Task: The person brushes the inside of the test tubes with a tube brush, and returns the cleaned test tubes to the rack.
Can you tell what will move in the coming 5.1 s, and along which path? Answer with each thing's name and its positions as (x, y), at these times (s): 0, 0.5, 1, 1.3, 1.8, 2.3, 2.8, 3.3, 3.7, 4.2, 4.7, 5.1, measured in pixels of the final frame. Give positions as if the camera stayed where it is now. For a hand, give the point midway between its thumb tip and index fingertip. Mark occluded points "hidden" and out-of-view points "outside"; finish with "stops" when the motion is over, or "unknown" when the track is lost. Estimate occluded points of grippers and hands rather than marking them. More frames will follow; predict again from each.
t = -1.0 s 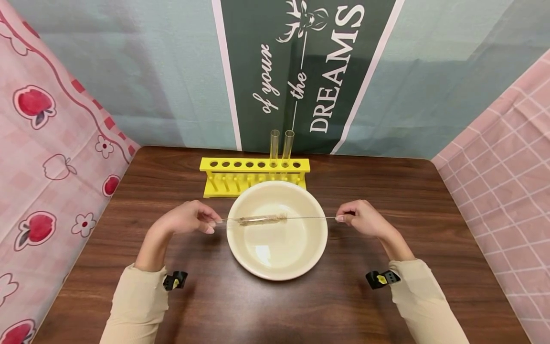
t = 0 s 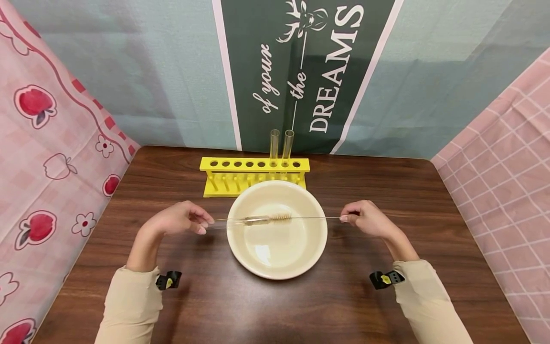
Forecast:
clear glass test tube: (235, 222) (230, 222) (223, 223) (206, 223) (202, 219) (208, 195) (205, 184) (197, 182) (192, 182) (193, 174) (196, 160) (199, 145)
wire-handled bristle tube brush: (297, 218) (302, 218) (308, 219) (321, 214) (318, 216) stops
left hand: (210, 230) (205, 232) (196, 233) (183, 234) (186, 231) (192, 217) (196, 205) (198, 199) (198, 195) (200, 188) (202, 175) (206, 161)
right hand: (350, 222) (353, 223) (360, 223) (372, 223) (370, 225) (369, 227) stops

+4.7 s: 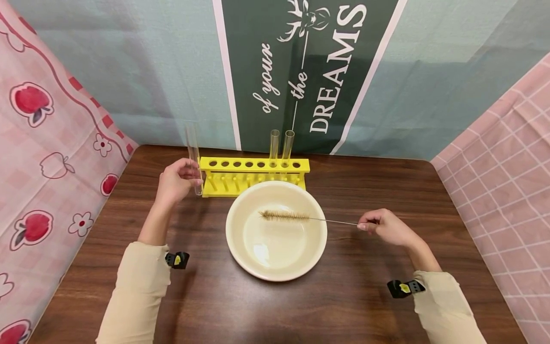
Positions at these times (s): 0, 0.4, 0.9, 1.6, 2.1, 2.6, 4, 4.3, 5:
clear glass test tube: (195, 160) (198, 145) (203, 137) (208, 133) (210, 133) (208, 146) (209, 152) stops
left hand: (201, 175) (205, 161) (212, 152) (215, 147) (216, 146) (214, 155) (215, 161) stops

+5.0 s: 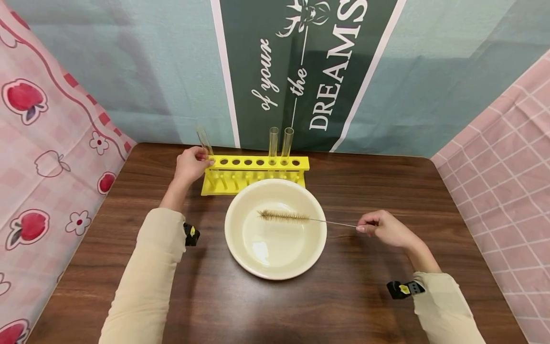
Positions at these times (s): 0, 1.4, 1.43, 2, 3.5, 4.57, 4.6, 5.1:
left hand: (212, 158) (248, 160) (250, 160) (265, 157) (278, 159) stops

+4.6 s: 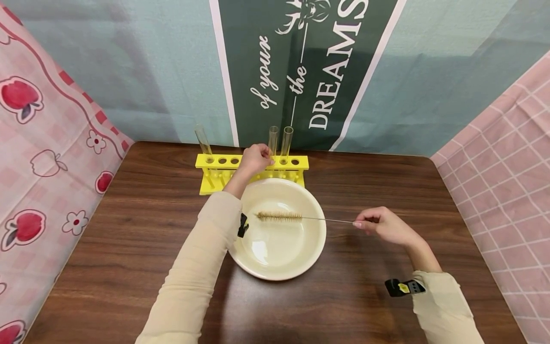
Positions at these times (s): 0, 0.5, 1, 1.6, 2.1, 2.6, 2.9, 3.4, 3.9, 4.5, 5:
clear glass test tube: (272, 151) (270, 149) (273, 141) (265, 133) (243, 132) (231, 152) (229, 167) (228, 190) (230, 201) (231, 205) (232, 208)
wire-handled bristle tube brush: (312, 218) (311, 218) (311, 218) (311, 218) (311, 218) (310, 218) (309, 218) (309, 219) (310, 219) (316, 218) (322, 211)
left hand: (277, 159) (275, 157) (278, 150) (272, 141) (249, 145) (229, 163) (222, 178) (220, 196) (222, 206) (220, 211) (219, 214)
right hand: (364, 229) (364, 229) (364, 229) (365, 228) (364, 228) (363, 228) (363, 229) (362, 228) (363, 228) (369, 223) (377, 218)

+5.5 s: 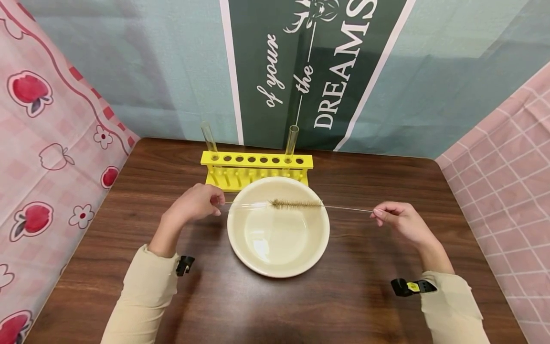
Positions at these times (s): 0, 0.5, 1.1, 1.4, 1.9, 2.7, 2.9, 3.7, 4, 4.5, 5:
clear glass test tube: (237, 205) (239, 207) (240, 209) (240, 210) (240, 210) (240, 213) (239, 211) (243, 217) stops
wire-handled bristle tube brush: (328, 206) (326, 209) (325, 211) (325, 211) (326, 211) (322, 212) (322, 210) (321, 215) (319, 214) stops
left hand: (224, 212) (226, 212) (227, 213) (226, 213) (225, 215) (227, 217) (228, 215) (230, 220) stops
right hand: (382, 216) (381, 217) (379, 217) (380, 217) (380, 217) (375, 218) (374, 218) (373, 219) (370, 221) stops

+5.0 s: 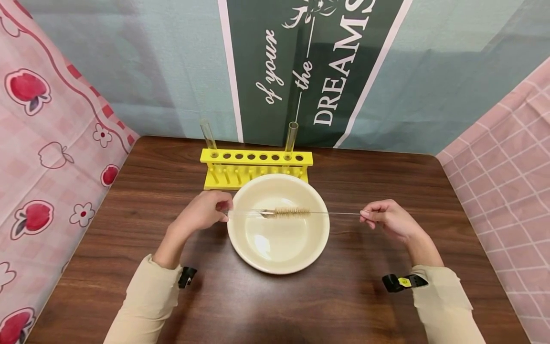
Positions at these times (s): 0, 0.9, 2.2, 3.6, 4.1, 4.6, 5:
clear glass test tube: (243, 212) (249, 206) (265, 208) (276, 210) (271, 208) stops
wire-handled bristle tube brush: (316, 212) (301, 207) (283, 210) (278, 211) stops
left hand: (232, 217) (235, 211) (253, 214) (264, 216) (259, 214) stops
right hand: (369, 219) (353, 214) (330, 217) (322, 218) stops

